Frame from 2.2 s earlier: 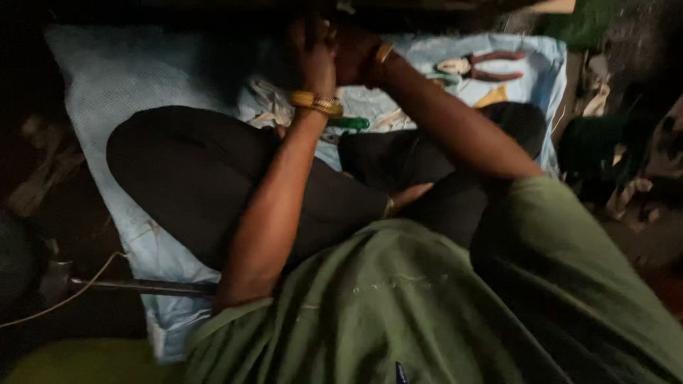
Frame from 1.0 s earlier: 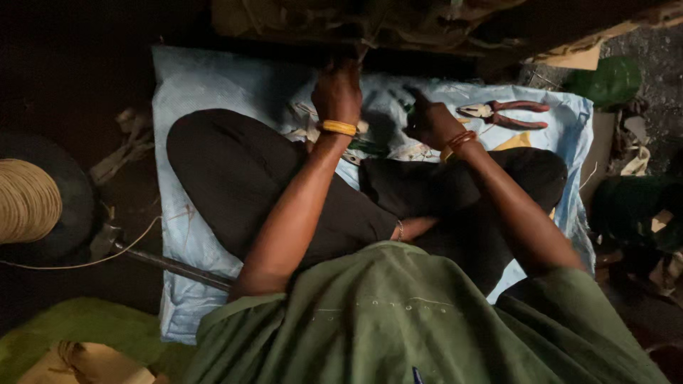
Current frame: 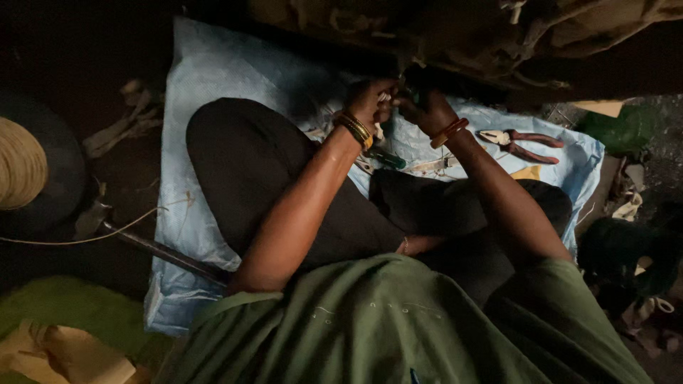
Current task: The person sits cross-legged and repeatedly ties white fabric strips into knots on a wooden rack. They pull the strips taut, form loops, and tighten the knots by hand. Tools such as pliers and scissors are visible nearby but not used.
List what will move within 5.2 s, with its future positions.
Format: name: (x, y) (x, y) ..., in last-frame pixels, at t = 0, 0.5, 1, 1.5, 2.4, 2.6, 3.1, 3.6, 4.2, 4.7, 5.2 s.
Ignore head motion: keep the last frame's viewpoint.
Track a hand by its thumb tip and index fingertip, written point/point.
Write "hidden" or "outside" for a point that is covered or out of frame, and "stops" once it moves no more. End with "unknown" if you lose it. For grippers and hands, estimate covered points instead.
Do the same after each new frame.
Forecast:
green-handled cutting pliers: (407, 96) (404, 97) (403, 98) (405, 92) (415, 150) stops
white fabric strip: (382, 101) (383, 98) (383, 97) (382, 94) (357, 73) (349, 59) (328, 19) outside outside (301, 29) (321, 10)
left hand: (399, 71)/(397, 83) (397, 62)/(401, 76) (392, 61)/(397, 75) (396, 59)/(395, 76) (331, 57)/(325, 45) outside outside outside outside outside outside
right hand: (388, 98)/(390, 85) (380, 92)/(384, 77) (382, 98)/(379, 79) (388, 94)/(398, 72) (383, 82)/(380, 74) outside outside outside (337, 10)/outside (327, 40)/(337, 19) (328, 27)/(324, 17)

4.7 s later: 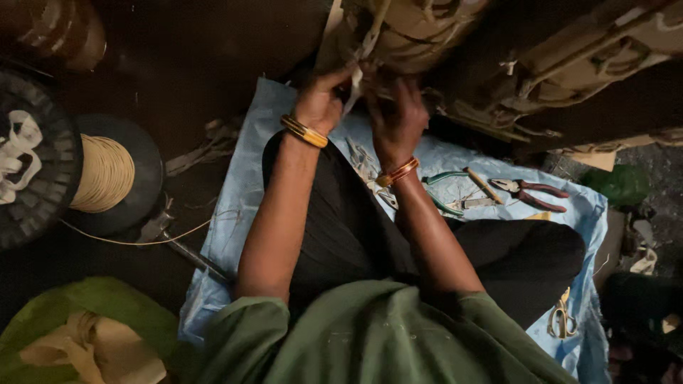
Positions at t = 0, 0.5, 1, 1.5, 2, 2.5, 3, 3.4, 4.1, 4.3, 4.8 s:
white fabric strip: (354, 85) (370, 73) (369, 62) (383, 61) (379, 71) (376, 81) (372, 92) (374, 100) (355, 72) (358, 67) (360, 65)
left hand: (352, 59)/(358, 45) (358, 64)/(363, 63) (362, 74)/(363, 68) (361, 68)/(363, 55) (356, 84)/(344, 66) (358, 69)/(359, 58) (360, 86)/(344, 59) (344, 88)/(355, 64) (348, 75)/(356, 72) (349, 71)/(360, 62) (328, 82)/(336, 71)
right hand: (372, 94)/(381, 80) (375, 84)/(373, 77) (380, 72)/(371, 72) (431, 75)/(433, 39) (391, 72)/(381, 52) (390, 72)/(377, 59) (393, 79)/(387, 71) (405, 87)/(381, 77) (412, 112)/(386, 108) (412, 106)/(393, 92) (388, 153)/(373, 129)

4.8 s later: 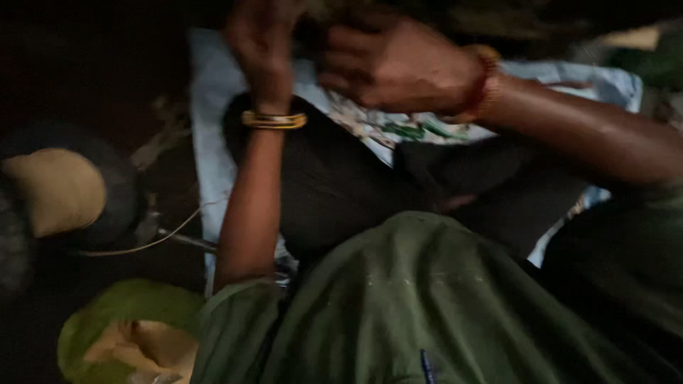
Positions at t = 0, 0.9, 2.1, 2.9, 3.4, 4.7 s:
green-handled cutting pliers: (438, 127) (393, 52) hidden (464, 125) stops
white fabric strip: outside outside (336, 82) outside outside outside
left hand: (274, 18)/outside outside (322, 57)/(336, 61) outside outside outside
right hand: (369, 94)/(345, 68) (387, 71)/(384, 61) (381, 102)/(385, 74) unknown

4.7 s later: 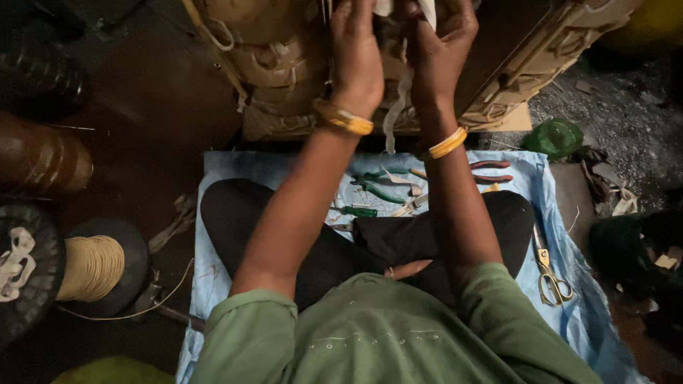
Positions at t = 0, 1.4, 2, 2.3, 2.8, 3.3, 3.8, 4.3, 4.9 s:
white fabric strip: (403, 75) (379, 71) (400, 1) (399, 9) (383, 5) (395, 1) outside (426, 32) (418, 40)
left hand: outside (383, 10)/(391, 21) (394, 14)/(398, 18) (403, 14)/(404, 6) (375, 34)/outside (369, 41)/(376, 12) (404, 51)/(417, 12) (405, 37)/(407, 16) (397, 23)/outside
right hand: (415, 16)/outside outside/(394, 3) outside outside/(413, 9) outside outside (445, 23)/(430, 4) outside (424, 33)/(427, 16)

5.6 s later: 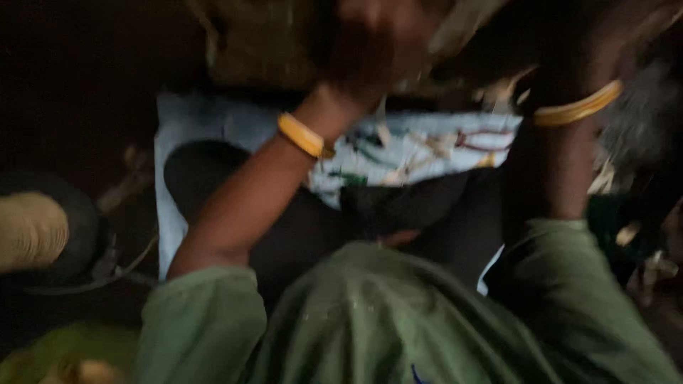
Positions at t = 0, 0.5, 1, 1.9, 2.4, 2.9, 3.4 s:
green-handled cutting pliers: (367, 150) (369, 167) (371, 180) outside outside outside (335, 205)
white fabric strip: (382, 123) hidden hidden (432, 81) (438, 78) (442, 68) (396, 47)

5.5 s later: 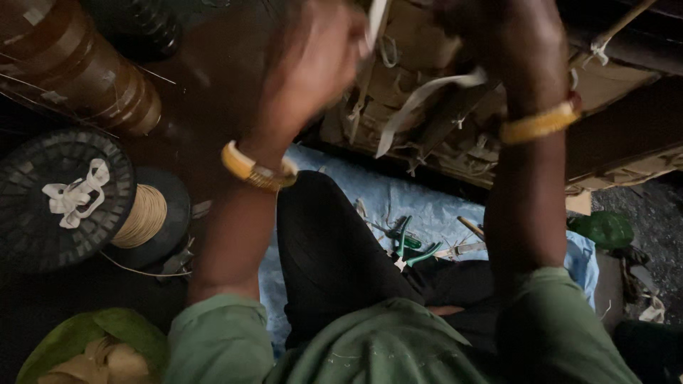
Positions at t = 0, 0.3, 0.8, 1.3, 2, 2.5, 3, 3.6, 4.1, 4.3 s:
white fabric strip: (422, 94) (410, 39) (419, 23) (371, 43) (366, 54) (377, 21) (393, 15) (375, 16) (380, 25) (389, 26)
left hand: (369, 52)/(366, 30) (373, 52)/(364, 30) (373, 29)/(377, 14) (355, 13)/(375, 10) (385, 22)/(387, 28) (375, 25)/(379, 34) (390, 24)/(392, 24) (352, 26)/(362, 5) (354, 65)/(363, 29) (359, 61)/(369, 26)
right hand: (453, 33)/(464, 5) (413, 42)/(422, 22) (414, 49)/(449, 23) (387, 49)/(389, 55) (382, 63)/(379, 50) (394, 20)/(387, 13) (398, 19)/(389, 30) outside (418, 48)/outside (427, 74)/outside

